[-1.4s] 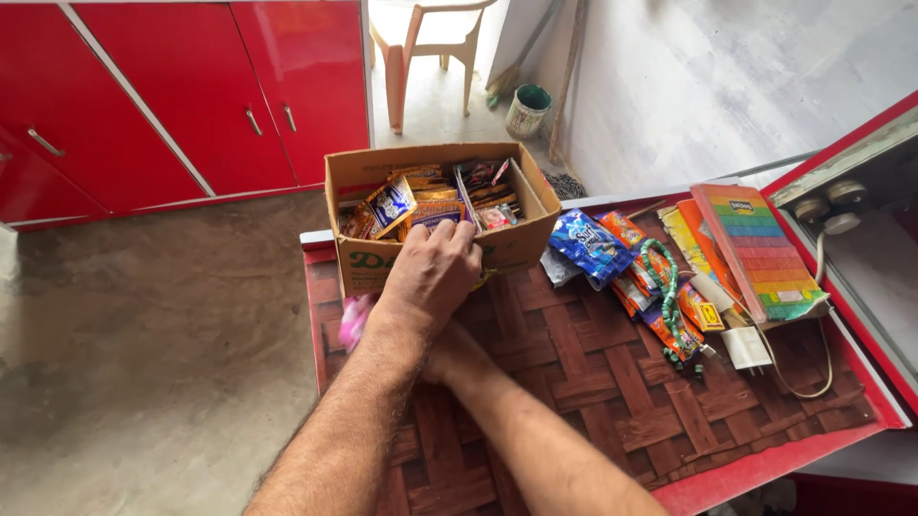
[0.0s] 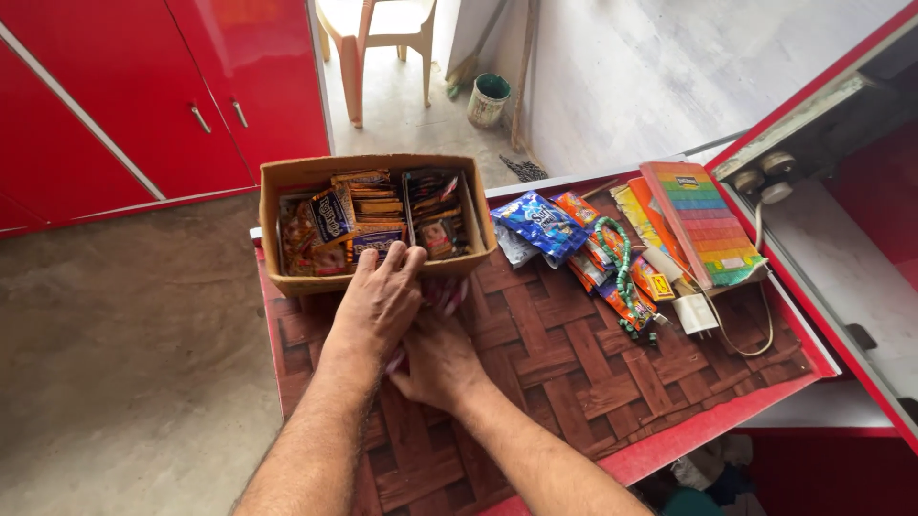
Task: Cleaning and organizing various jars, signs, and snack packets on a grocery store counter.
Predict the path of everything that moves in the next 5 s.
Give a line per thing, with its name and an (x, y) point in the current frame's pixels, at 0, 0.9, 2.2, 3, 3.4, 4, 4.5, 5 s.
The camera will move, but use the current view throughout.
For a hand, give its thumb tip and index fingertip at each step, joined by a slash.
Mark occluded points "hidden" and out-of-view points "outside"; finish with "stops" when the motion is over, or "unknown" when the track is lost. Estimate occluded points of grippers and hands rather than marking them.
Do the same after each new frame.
pink and white cloth: (435, 304) (433, 368) (476, 352) (396, 325) (426, 367) (461, 334) (438, 387) (351, 425)
cardboard box of sachets: (376, 225) (375, 230) (394, 227) stops
yellow-green and black snack packet: hidden hidden (290, 338) (283, 337) (326, 318) (372, 306) (386, 298) (386, 298)
left hand: (402, 294)/(400, 287) (399, 296)/(408, 281) (377, 343)/(386, 297) (370, 341)/(368, 307) (385, 335)/(391, 311) (387, 331)/(408, 303) (420, 335)/(430, 324) (478, 362)/(471, 339)
right hand: (400, 354)/(406, 314) (416, 352)/(430, 347) (414, 334)/(421, 307) (414, 333)/(412, 305) (419, 330)/(417, 307) (473, 339)/(477, 313) (453, 419)/(450, 362) (397, 446)/(384, 411)

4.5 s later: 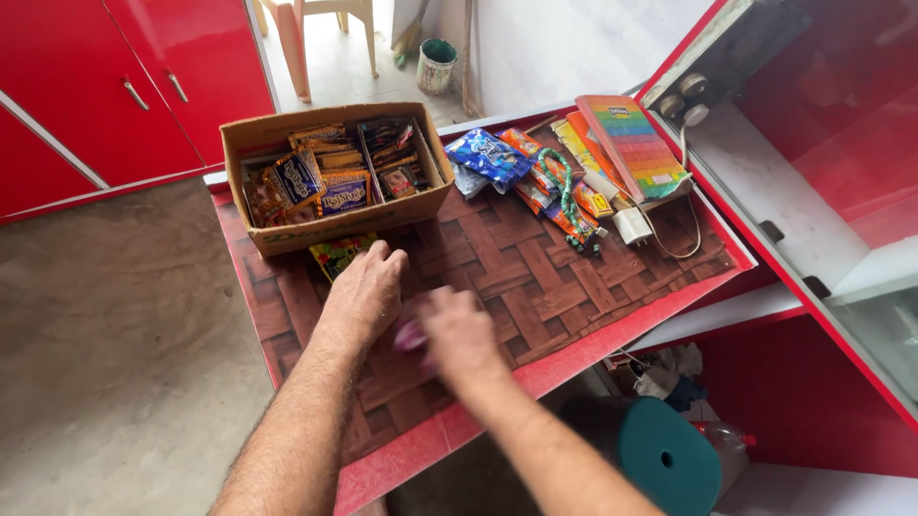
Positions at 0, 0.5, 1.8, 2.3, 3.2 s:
pink and white cloth: (412, 330) (330, 374) (506, 366) (504, 379) (508, 371)
left hand: (388, 280)/(397, 269) (448, 301)/(439, 280) (502, 352)/(517, 319) (489, 360)/(504, 319) (487, 349)/(502, 312)
right hand: (430, 358)/(421, 305) (377, 389)/(361, 358) (505, 378)/(503, 326) (508, 368)/(502, 326) (511, 366)/(507, 319)

